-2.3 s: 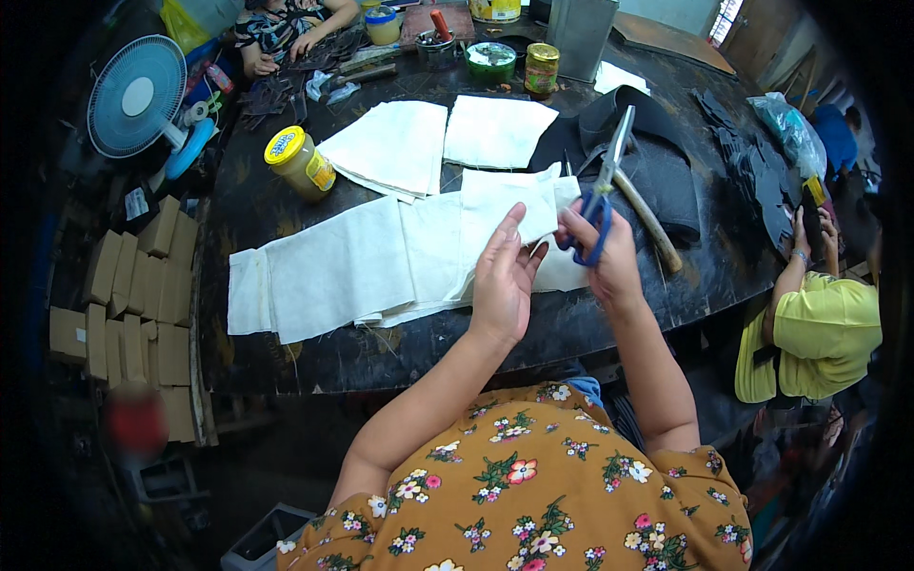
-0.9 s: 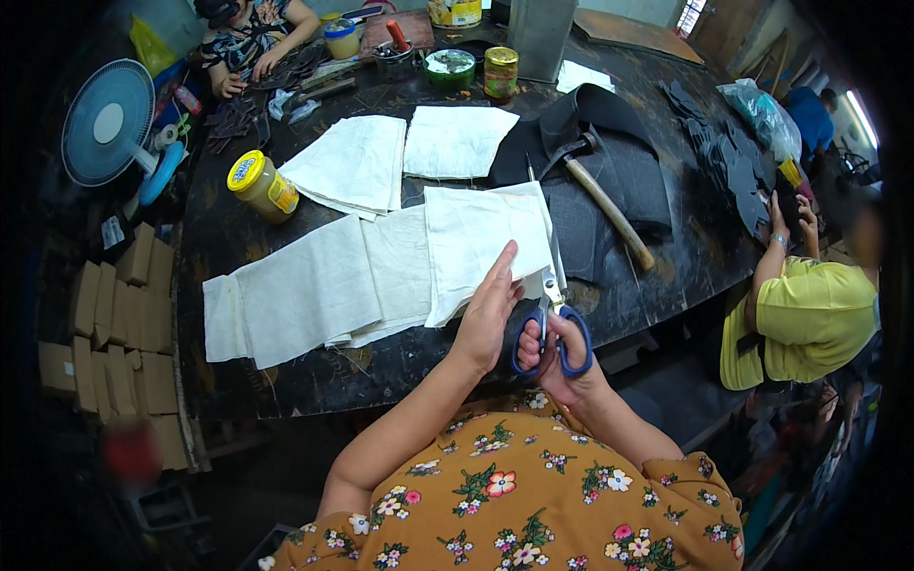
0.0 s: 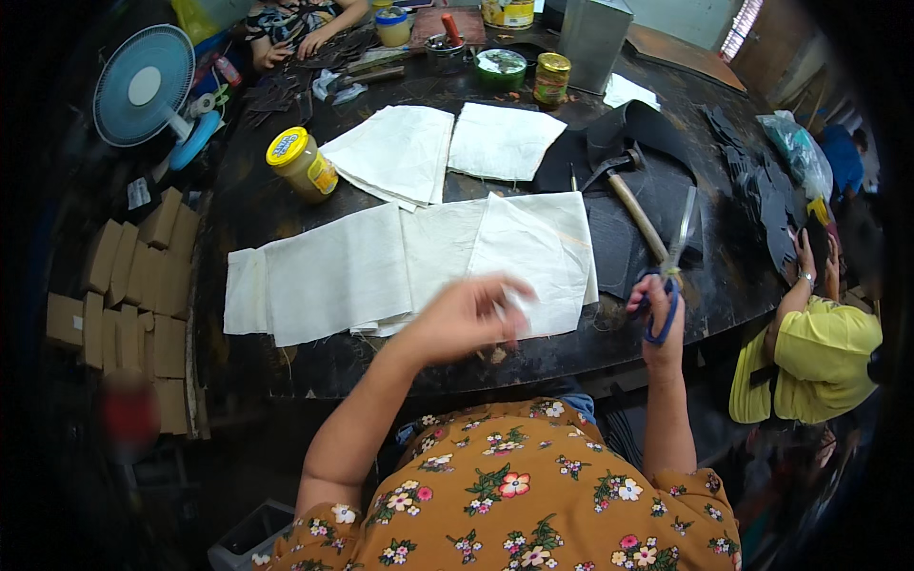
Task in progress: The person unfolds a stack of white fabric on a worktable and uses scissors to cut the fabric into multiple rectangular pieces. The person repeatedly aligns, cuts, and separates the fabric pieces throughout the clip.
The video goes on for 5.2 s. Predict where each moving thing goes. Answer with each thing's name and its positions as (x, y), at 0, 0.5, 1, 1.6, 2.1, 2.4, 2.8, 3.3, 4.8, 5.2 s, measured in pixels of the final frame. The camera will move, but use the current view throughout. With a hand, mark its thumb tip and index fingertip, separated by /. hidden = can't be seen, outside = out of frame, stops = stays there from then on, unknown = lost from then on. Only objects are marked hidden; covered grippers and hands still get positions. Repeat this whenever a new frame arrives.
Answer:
blue-handled scissors: (670, 271) (664, 271) (661, 271) (617, 237) (566, 230) (628, 213) (686, 175) (726, 179) (807, 157) (551, 149)
long white fabric strip: (400, 268) (400, 268) (400, 268) (365, 276) (317, 292) (382, 261) (448, 259) (436, 251) (451, 267) (437, 274)
white cut fabric piece: (536, 260) (530, 238) (401, 138) stops
left hand: (515, 320)/(522, 288) (499, 203)/(488, 189) (357, 176)/(336, 155) (296, 291)/(280, 280) (435, 252)/(431, 236) (459, 289)/(455, 231) (290, 288)/(262, 272) (229, 289)/(223, 283) (205, 318)/(180, 331) (231, 316)/(222, 307)
right hand: (651, 277)/(640, 289) (644, 280)/(636, 283) (631, 281)/(633, 280) (589, 265)/(603, 263) (541, 281)/(544, 262) (599, 250)/(600, 238) (655, 197)/(663, 197) (699, 187)/(704, 186) (778, 161)/(793, 165) (542, 204)/(572, 182)

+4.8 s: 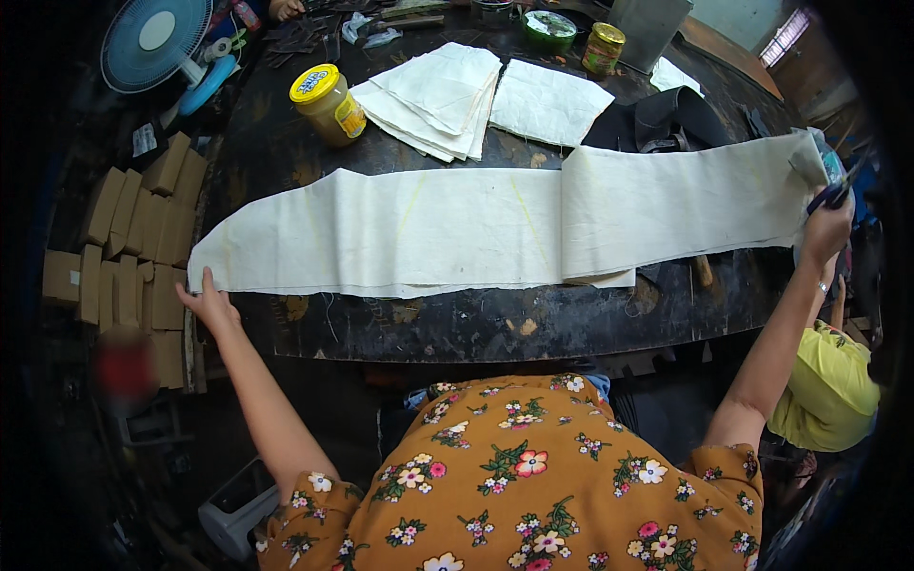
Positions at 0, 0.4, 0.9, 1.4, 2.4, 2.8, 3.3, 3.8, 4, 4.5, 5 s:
blue-handled scissors: (843, 183) (607, 119) (678, 145) (808, 89) (614, 282) (595, 337) (576, 327) (572, 294) (564, 267) (563, 247) (553, 213)
long white fabric strip: (514, 228) (477, 232) (478, 232) (569, 216) (554, 215) (565, 214) (558, 208) (563, 211) (561, 208) (561, 203) (627, 223)
left hand: (208, 268)/(180, 282) (235, 266)/(226, 257) (236, 259)/(224, 246) (428, 277)/(403, 230) (544, 278)/(537, 237) (533, 259)/(517, 227) (530, 260)/(513, 227) (533, 268)/(518, 230) (535, 270)/(521, 230) (535, 276)/(528, 238) (523, 287)/(532, 262)
right hand: (816, 178)/(829, 186) (592, 173)/(624, 157) (666, 160)/(676, 147) (792, 98)/(798, 77) (612, 307)/(610, 312) (596, 355)/(586, 375) (557, 348)/(566, 361) (554, 319)/(567, 335) (553, 296)/(564, 319) (545, 275)/(551, 289) (536, 241)/(541, 254)

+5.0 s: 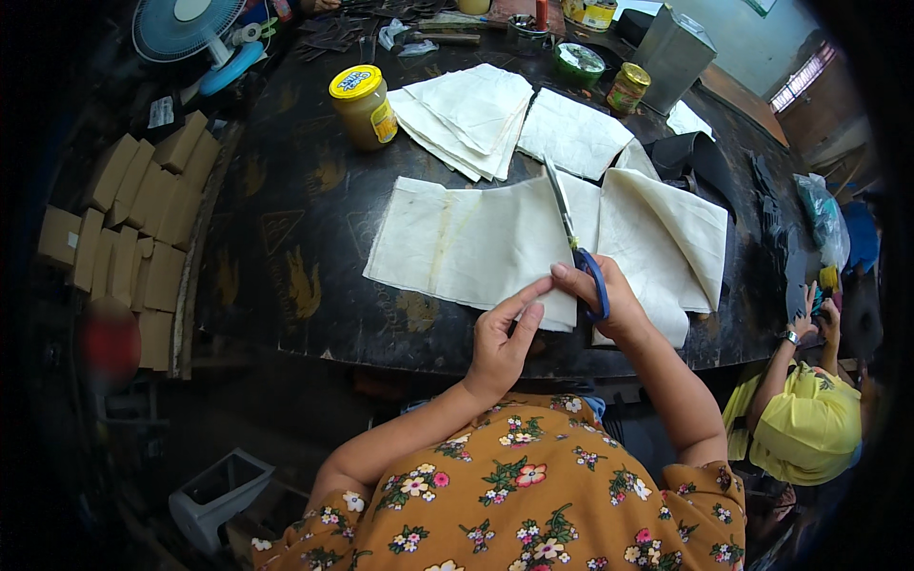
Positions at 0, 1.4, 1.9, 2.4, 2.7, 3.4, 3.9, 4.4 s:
blue-handled scissors: (573, 240) (567, 353) (569, 353) (563, 357) (558, 349) (558, 338) (559, 318) (606, 278)
white cut fabric piece: (503, 246) (455, 301) (455, 287) (462, 302) (474, 309) (488, 304) (498, 304) (474, 229)
small white fabric offcut: hidden hidden hidden hidden hidden hidden (534, 230) (500, 304)
left hand: (539, 306)/(548, 284) (446, 277)/(445, 214) (448, 265)/(439, 197) (461, 291)/(454, 205) (477, 302)/(467, 201) (504, 326)/(483, 202) (501, 331)/(487, 216) (486, 261)/(502, 211)
right hand: (556, 265)/(557, 277) (594, 399)/(550, 377) (560, 392)/(574, 382) (553, 396)/(565, 385) (547, 388)/(561, 381) (544, 371)/(537, 362) (542, 346)/(546, 342) (609, 302)/(580, 316)

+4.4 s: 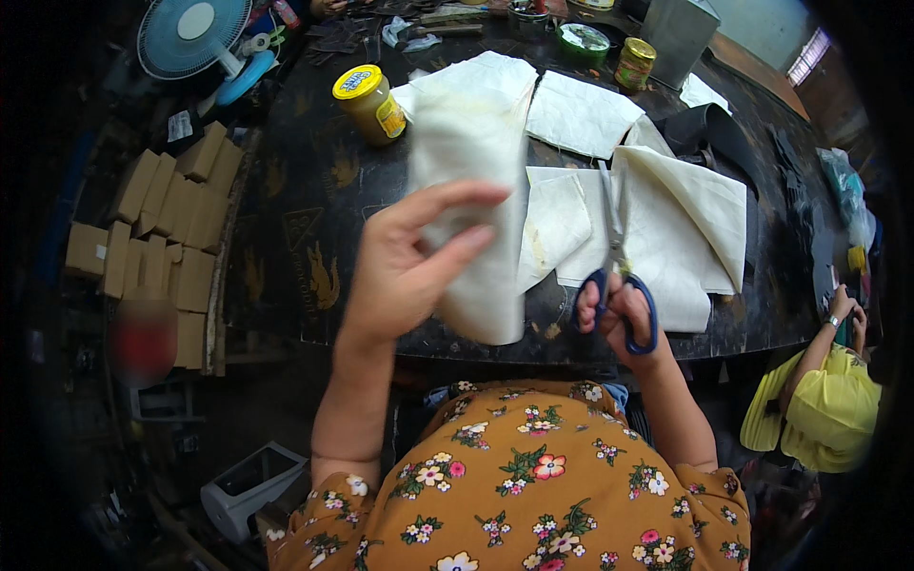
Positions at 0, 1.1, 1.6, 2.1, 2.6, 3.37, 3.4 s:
blue-handled scissors: (617, 258) (652, 325) (653, 325) (653, 322) (647, 320) (626, 324) (625, 326)
white cut fabric piece: (468, 214) (566, 237) (567, 238) (555, 235) (556, 237) (549, 267) (549, 267)
left hand: (482, 245)/(495, 194) (553, 250)/(543, 207) (555, 251)/(543, 204) (545, 253)/(530, 205) (545, 254)/(529, 207) (531, 291)/(534, 242) (532, 292)/(534, 242)
right hand: (620, 283)/(593, 299) (675, 333)/(634, 363) (677, 333)/(635, 361) (678, 329)/(632, 361) (672, 329)/(628, 361) (634, 337)/(604, 365) (627, 341)/(601, 367)

